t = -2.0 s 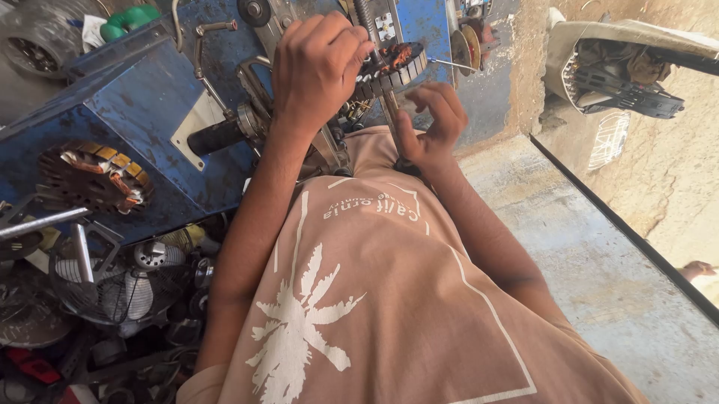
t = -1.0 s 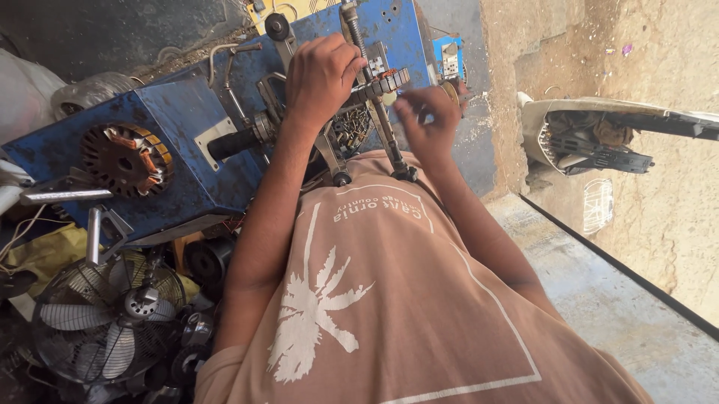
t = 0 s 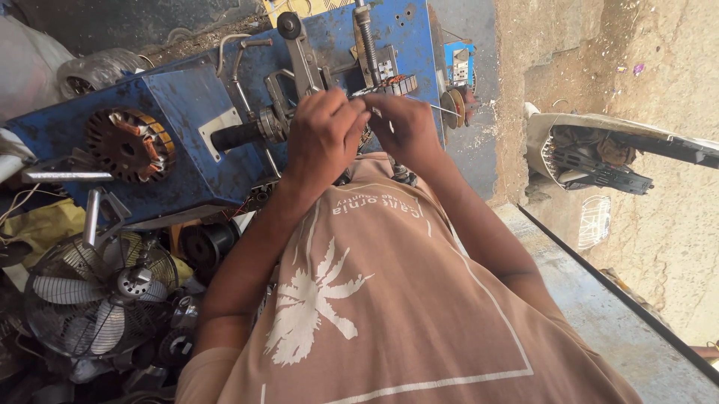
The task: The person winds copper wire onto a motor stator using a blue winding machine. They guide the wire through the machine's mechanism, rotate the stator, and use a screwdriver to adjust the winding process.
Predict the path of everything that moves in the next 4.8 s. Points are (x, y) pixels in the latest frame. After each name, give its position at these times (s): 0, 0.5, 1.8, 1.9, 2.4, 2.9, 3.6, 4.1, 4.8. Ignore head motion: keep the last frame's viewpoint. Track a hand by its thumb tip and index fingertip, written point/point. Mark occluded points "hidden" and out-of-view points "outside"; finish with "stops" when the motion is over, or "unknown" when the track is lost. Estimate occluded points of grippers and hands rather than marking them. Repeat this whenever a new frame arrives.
thin copper wire strand: (366, 110) (372, 103) (374, 132) (369, 141) (365, 126) (365, 139) (337, 158) (337, 163) (296, 206)
left hand: (367, 117)/(360, 110) (365, 109)/(359, 104) (368, 137)/(348, 132) (363, 144)/(331, 150) (356, 133)/(330, 145) (362, 152)/(331, 153) (329, 175)/(289, 178) (326, 188)/(279, 193) (281, 247)/(232, 232)
right hand: (373, 119)/(365, 101) (386, 96)/(381, 94) (391, 131)/(397, 133) (375, 145)/(378, 142) (393, 118)/(407, 129) (400, 82)/(406, 86) (393, 126)/(398, 133) (406, 114)/(412, 117) (375, 146)/(385, 149)

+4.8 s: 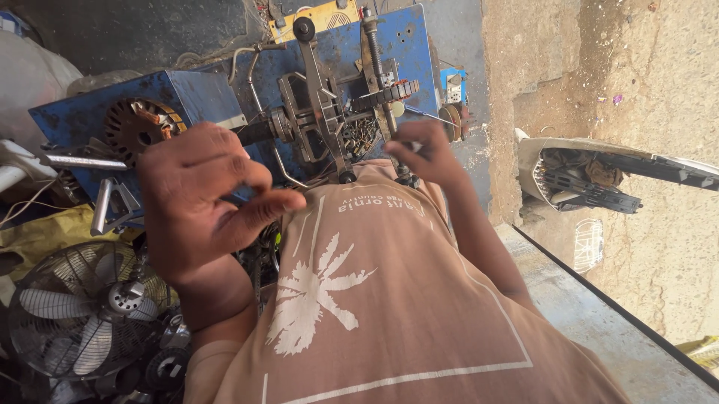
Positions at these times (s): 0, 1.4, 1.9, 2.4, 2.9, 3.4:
thin copper wire strand: (311, 187) (222, 193) (169, 210) (79, 122) (398, 100) (336, 102)
left hand: (308, 206)/(259, 190) (194, 313)/(138, 282) unknown
right hand: (385, 142)/(394, 147) (374, 85)/(371, 81) (364, 109)/(362, 106) (368, 129)/(384, 136) (414, 106)/(418, 116) (405, 101)/(405, 103)

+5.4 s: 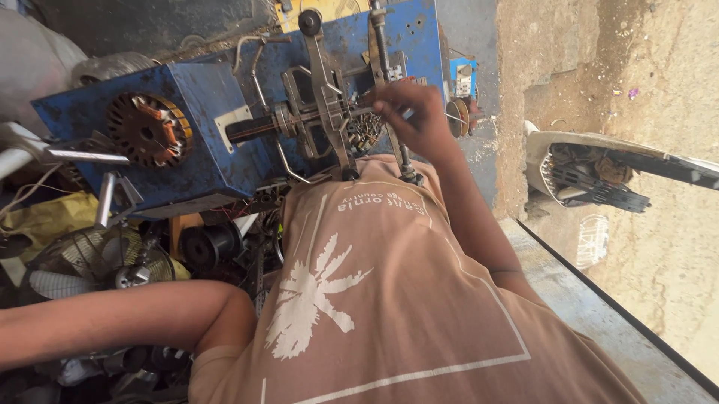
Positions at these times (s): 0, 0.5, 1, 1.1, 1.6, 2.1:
thin copper wire strand: (213, 163) (214, 186) (292, 145) (308, 136) (391, 91) (348, 108)
right hand: (380, 109)/(378, 104) (376, 135)/(379, 131) (411, 149)/(425, 160) (382, 164)/(395, 166) (411, 110)/(414, 111) (408, 100)/(413, 103)

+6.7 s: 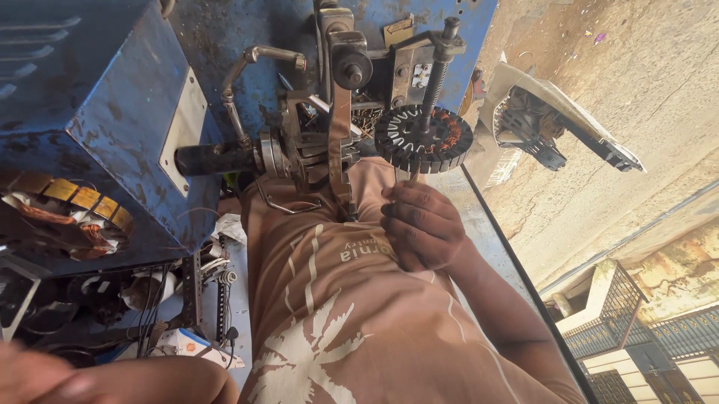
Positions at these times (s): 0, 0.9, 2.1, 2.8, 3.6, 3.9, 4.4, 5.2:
black stator with partial copper winding: (422, 138) (417, 140) (417, 133) (431, 168) (418, 165) (418, 142) (427, 111) (417, 112)
blue-handled screwdriver: hidden hidden hidden hidden hidden (550, 108) (524, 92) (514, 143)
left hand: (179, 334)/(135, 326) (399, 169)/(390, 171) (416, 153)/(417, 139) (418, 179)/(413, 166) (404, 181)/(397, 165) (414, 170)/(400, 141) (419, 146)/(400, 133) (414, 151)/(395, 138)
right hand: (397, 219)/(393, 215) (459, 159)/(456, 149) (433, 160)/(430, 148) (448, 164)/(447, 152) (449, 119)/(452, 113) (566, 113)/(574, 93) (546, 86)/(558, 56) (525, 145)/(576, 113)

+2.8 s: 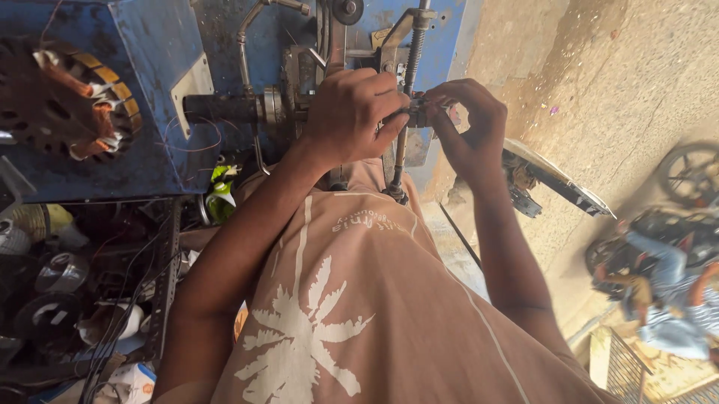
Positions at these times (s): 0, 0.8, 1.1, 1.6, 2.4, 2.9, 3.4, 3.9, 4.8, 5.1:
black stator with partial copper winding: (416, 110) (404, 113) (404, 94) (410, 69) (402, 76) (401, 73) (399, 69) (397, 70) (399, 78) (398, 81)
blue-handled screwdriver: hidden hidden (517, 78) (493, 62) (489, 107) (492, 122) (483, 127) (483, 115) (469, 112) (476, 127)
left hand: (405, 120)/(400, 106) (392, 128)/(385, 110) (401, 122)/(388, 93) (405, 97)/(388, 84) (401, 104)/(384, 90) (388, 92)/(388, 91) (387, 91)/(384, 92) (391, 92)/(369, 99) (389, 101)/(378, 102) (387, 103)/(375, 99)
right hand: (431, 110)/(429, 95) (433, 115)/(435, 109) (530, 79)/(535, 65) (510, 53)/(518, 32) (498, 105)/(538, 78) (509, 123)/(543, 95) (495, 133)/(526, 106) (498, 119)/(536, 87) (489, 108)/(496, 100) (492, 131)/(514, 123)

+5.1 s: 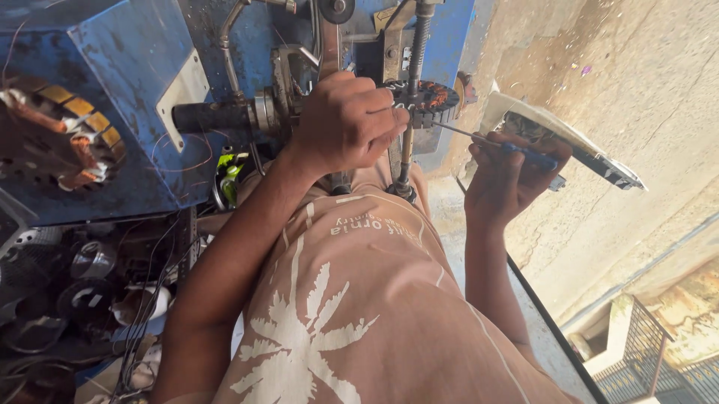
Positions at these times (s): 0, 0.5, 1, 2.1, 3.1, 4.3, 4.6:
black stator with partial copper winding: (416, 101) (412, 108) (408, 109) (404, 114) (409, 119) stops
blue-handled screwdriver: (500, 145) (475, 146) (471, 151) (463, 107) (457, 103) hidden hidden
thin copper wire strand: hidden hidden hidden hidden hidden (398, 163) (382, 165)
left hand: (403, 125)/(390, 122) (401, 131)/(401, 114) (402, 130)/(400, 110) (386, 114)/(406, 79) (421, 63)/(418, 54) (393, 182)/(391, 175) (379, 187)/(366, 180)
right hand: (517, 151)/(543, 141) (490, 163)/(518, 156) (485, 163)/(510, 161) (479, 113)/(496, 106) (436, 116)/(449, 107) (406, 150)/(408, 149) (387, 159)/(389, 154)

